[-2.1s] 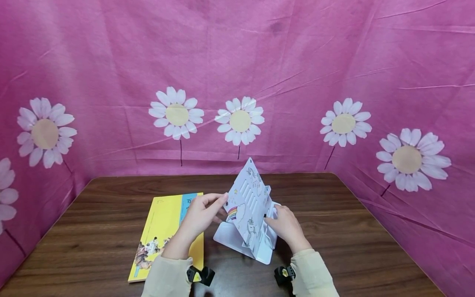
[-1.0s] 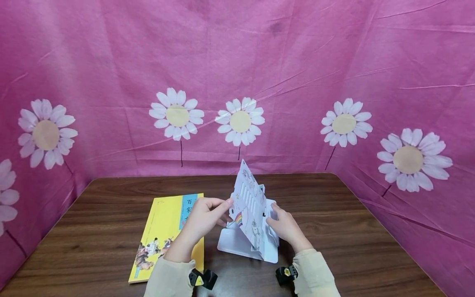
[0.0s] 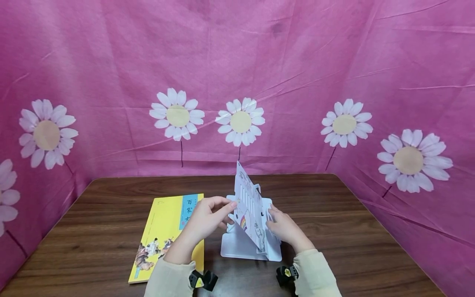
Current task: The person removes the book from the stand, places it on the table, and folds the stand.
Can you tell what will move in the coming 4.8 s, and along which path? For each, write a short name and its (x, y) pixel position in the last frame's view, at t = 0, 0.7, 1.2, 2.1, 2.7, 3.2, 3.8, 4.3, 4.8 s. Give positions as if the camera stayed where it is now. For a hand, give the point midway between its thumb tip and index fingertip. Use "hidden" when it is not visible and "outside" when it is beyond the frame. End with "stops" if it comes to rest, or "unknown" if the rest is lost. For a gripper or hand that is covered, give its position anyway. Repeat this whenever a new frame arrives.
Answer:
left hand: (242, 208) (242, 207) (243, 209) (242, 207) (240, 205) (239, 204) (241, 204) (249, 220) (251, 224)
right hand: (274, 218) (275, 230) (274, 222) (267, 206) (251, 205) (239, 212) (240, 214) (242, 216) (246, 215)

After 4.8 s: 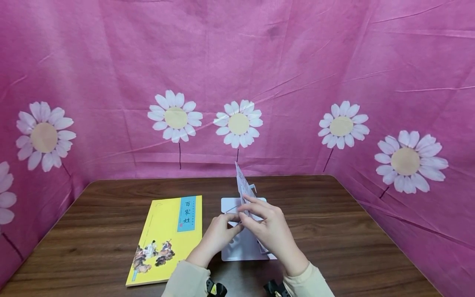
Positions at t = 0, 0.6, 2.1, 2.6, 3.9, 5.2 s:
white unicorn book stand: (249, 218) (258, 220) (266, 219) (266, 219) (258, 220) (243, 224)
left hand: (249, 225) (249, 226) (242, 232) (243, 236) (260, 205) (217, 223)
right hand: (244, 216) (271, 210) (298, 207) (297, 207) (263, 203) (274, 227)

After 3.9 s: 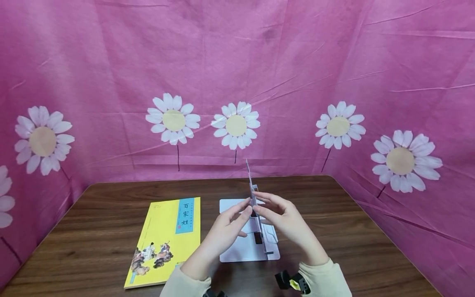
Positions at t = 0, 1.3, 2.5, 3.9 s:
white unicorn book stand: (255, 220) (241, 225) (245, 229) (247, 231)
left hand: (257, 206) (215, 224) (214, 248) (217, 251)
right hand: (259, 204) (272, 227) (279, 228) unknown

